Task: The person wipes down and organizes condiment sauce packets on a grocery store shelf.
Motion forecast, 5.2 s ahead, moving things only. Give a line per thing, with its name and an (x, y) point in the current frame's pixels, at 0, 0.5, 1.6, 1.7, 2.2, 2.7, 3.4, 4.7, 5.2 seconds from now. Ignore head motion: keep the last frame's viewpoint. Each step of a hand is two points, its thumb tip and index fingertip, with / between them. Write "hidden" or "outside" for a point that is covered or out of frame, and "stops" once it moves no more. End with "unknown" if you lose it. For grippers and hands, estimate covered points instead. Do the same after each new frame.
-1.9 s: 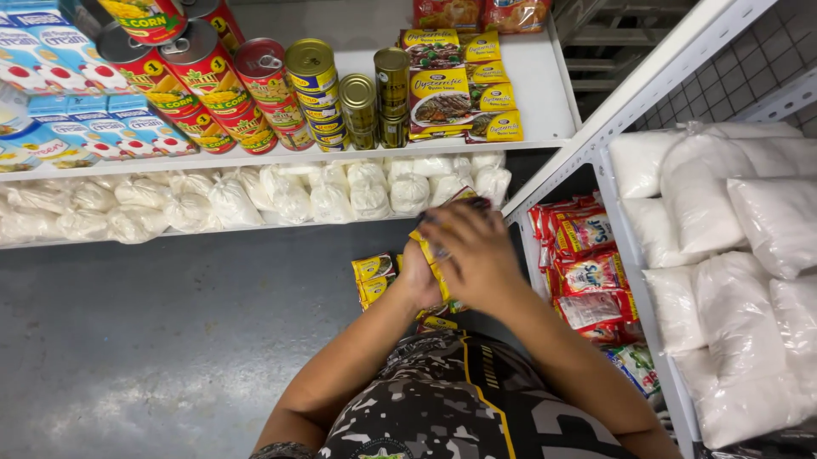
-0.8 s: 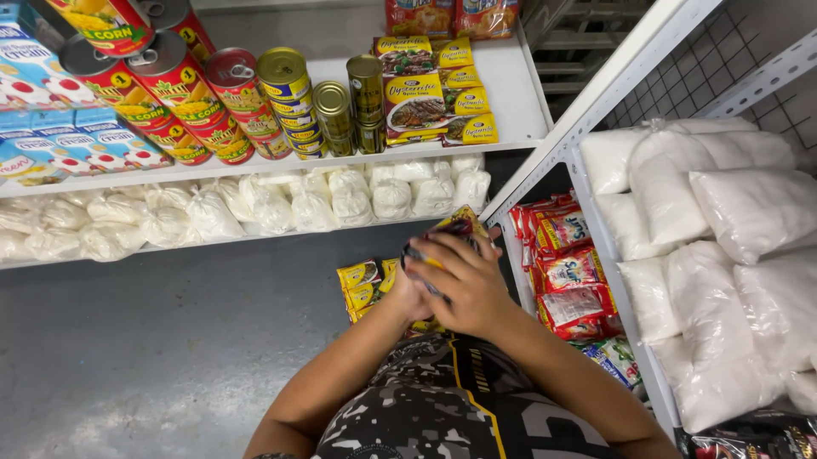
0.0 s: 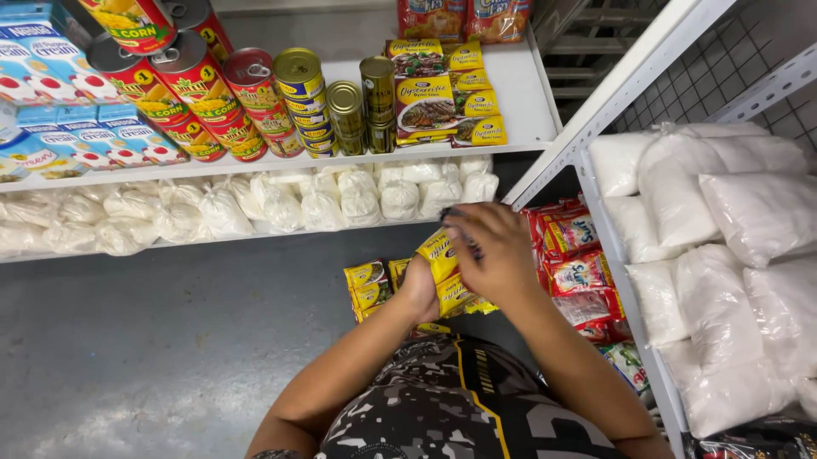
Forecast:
strip of yellow oyster sauce packets: (447, 265) (436, 265) (436, 245) (437, 255) (439, 258) (438, 254) (429, 241) (452, 278) (436, 234)
dark red cloth with teal leaf print: (462, 232) (456, 236) (452, 261) (463, 257) (472, 242) (476, 246) (453, 252) (517, 274) (455, 248)
left hand: (440, 238)/(472, 234) (440, 244)/(463, 232) (416, 237)/(471, 235) (426, 240)/(467, 234) (424, 241)/(459, 236) (426, 237)/(460, 234) (413, 228)/(458, 221) (430, 251)/(464, 252) (430, 224)/(465, 219)
right hand: (455, 232)/(450, 218) (451, 242)/(446, 225) (435, 302)/(422, 281) (454, 285)/(441, 272) (458, 269)/(445, 255) (461, 269)/(450, 257) (445, 283)/(434, 266) (478, 248)/(468, 243) (444, 249)/(448, 229)

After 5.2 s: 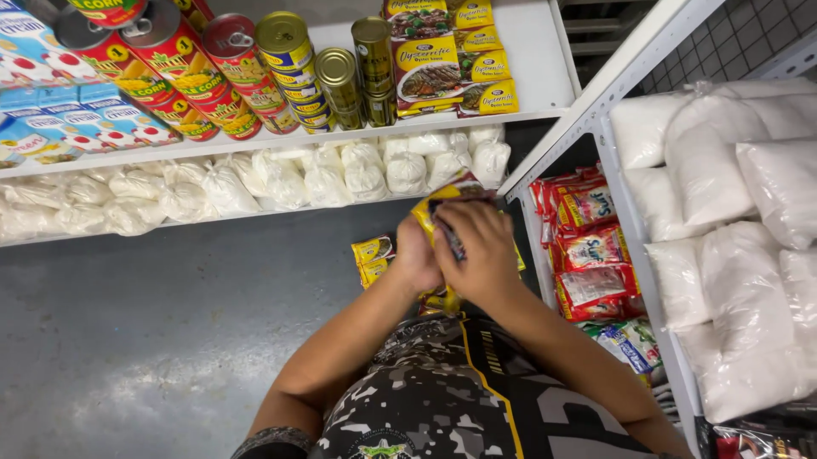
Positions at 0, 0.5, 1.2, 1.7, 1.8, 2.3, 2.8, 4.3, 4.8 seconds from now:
strip of yellow oyster sauce packets: (440, 214) (431, 202) (438, 197) (436, 200) (439, 199) (439, 222) (460, 230) (454, 224) (449, 215)
dark red cloth with teal leaf print: (457, 229) (449, 206) (492, 220) (471, 240) (475, 234) (488, 233) (467, 237) (505, 237) (496, 240)
left hand: (434, 204)/(471, 197) (409, 185)/(451, 176) (402, 179)/(448, 158) (405, 171)/(446, 147) (405, 173)/(454, 150) (420, 209)/(463, 177) (468, 249)/(478, 220) (428, 200)/(481, 181) (418, 186)/(467, 163)
right hand: (446, 231)/(449, 209) (440, 228)/(424, 213) (500, 196)/(502, 181) (454, 274)/(449, 268) (454, 271)/(451, 268) (482, 206)/(480, 191) (461, 257)/(452, 244) (502, 229)/(499, 214) (479, 264)/(467, 251)

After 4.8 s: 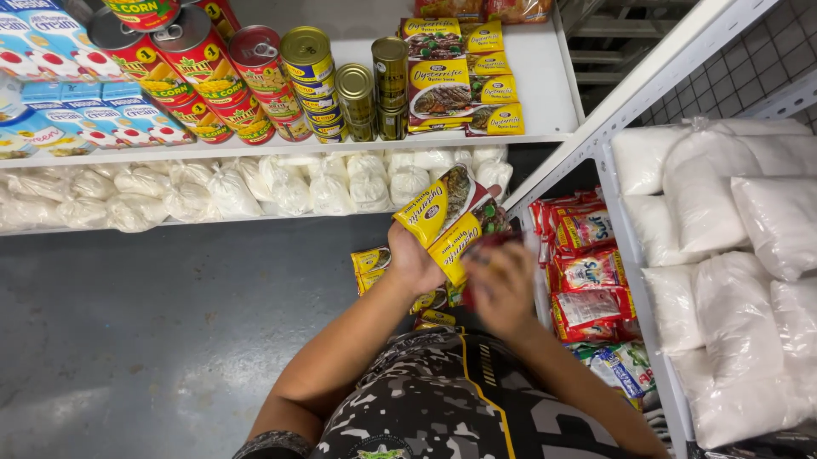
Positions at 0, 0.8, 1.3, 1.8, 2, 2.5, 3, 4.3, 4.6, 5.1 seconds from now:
strip of yellow oyster sauce packets: (451, 223) (465, 215) (468, 263) (515, 185) (508, 148) (545, 86) (505, 105) (508, 215) (507, 230) (527, 225)
dark red cloth with teal leaf print: (495, 249) (497, 286) (518, 242) (617, 213) (633, 154) (683, 94) (603, 158) (583, 260) (584, 256) (607, 266)
left hand: (421, 193)/(470, 173) (424, 172)/(475, 179) (455, 332)/(459, 336) (423, 209)/(394, 154) (486, 147)/(450, 50) (534, 44)/outside (527, 0)/outside (446, 302)/(457, 266) (435, 307)/(448, 283) (425, 277)/(429, 261)
right hand: (478, 272)/(467, 259) (488, 248)/(481, 232) (484, 208)/(468, 198) (576, 183)/(548, 161) (585, 115)/(547, 104) (633, 90)/(605, 46) (528, 115)/(513, 72) (547, 206)/(533, 195) (565, 198)/(550, 190) (599, 205)/(579, 188)

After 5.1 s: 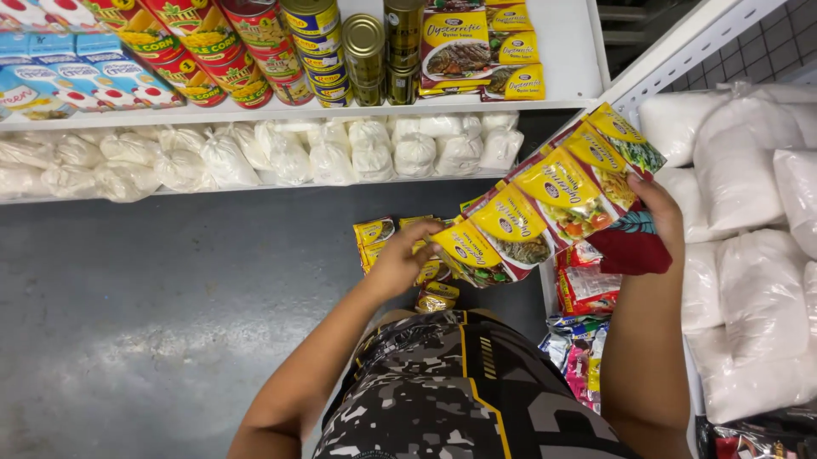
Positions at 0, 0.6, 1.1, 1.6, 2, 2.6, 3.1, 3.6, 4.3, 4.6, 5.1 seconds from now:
strip of yellow oyster sauce packets: (549, 198) (514, 187) (535, 190) (521, 195) (518, 195) (560, 187) (570, 166) (548, 182) (492, 218) (457, 247) (461, 236)
dark red cloth with teal leaf print: (632, 242) (574, 251) (605, 259) (597, 243) (590, 244) (641, 270) (640, 276) (618, 293) (560, 255) (559, 269) (528, 303)
left hand: (438, 249)/(443, 233) (392, 173)/(398, 182) (402, 218)/(427, 192) (394, 238)/(440, 202) (392, 241)/(436, 205) (433, 280)/(447, 230) (464, 240)/(430, 203) (447, 229)/(474, 219) (449, 266)/(449, 228) (441, 274)/(435, 221) (452, 267)/(444, 203)
right hand: (629, 178)/(607, 159) (588, 191)/(573, 176) (608, 192)/(587, 170) (592, 183)/(581, 157) (582, 182)/(580, 149) (625, 195)/(613, 155) (613, 199)/(601, 162) (573, 225)/(560, 197) (525, 212)/(516, 199) (534, 232)/(525, 225) (480, 277)/(475, 268)

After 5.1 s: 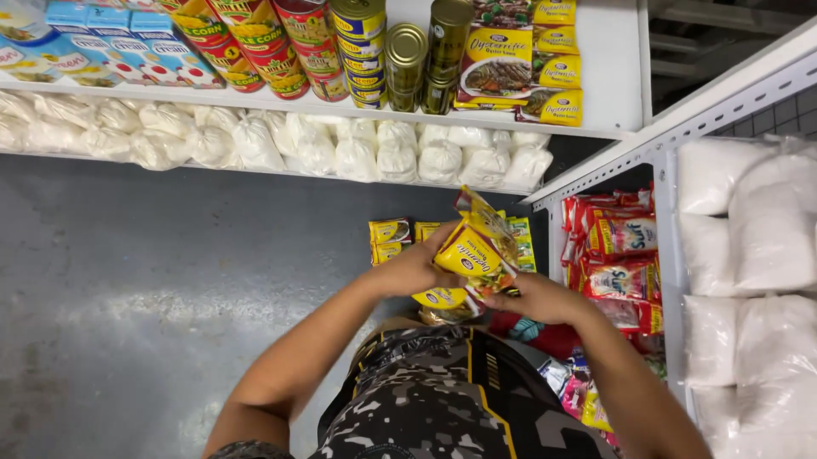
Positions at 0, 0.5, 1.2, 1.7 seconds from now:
strip of yellow oyster sauce packets: (475, 255) (459, 299) (517, 243) (512, 223)
dark red cloth with teal leaf print: (534, 331) (576, 305) (578, 315) (542, 306)
left hand: (463, 286)/(463, 220) (462, 313)/(490, 288) (509, 163)/(537, 189) (496, 196)/(501, 163)
right hand: (488, 298)/(484, 288) (512, 316)/(502, 277) (539, 275)/(521, 271) (513, 261)/(507, 236)

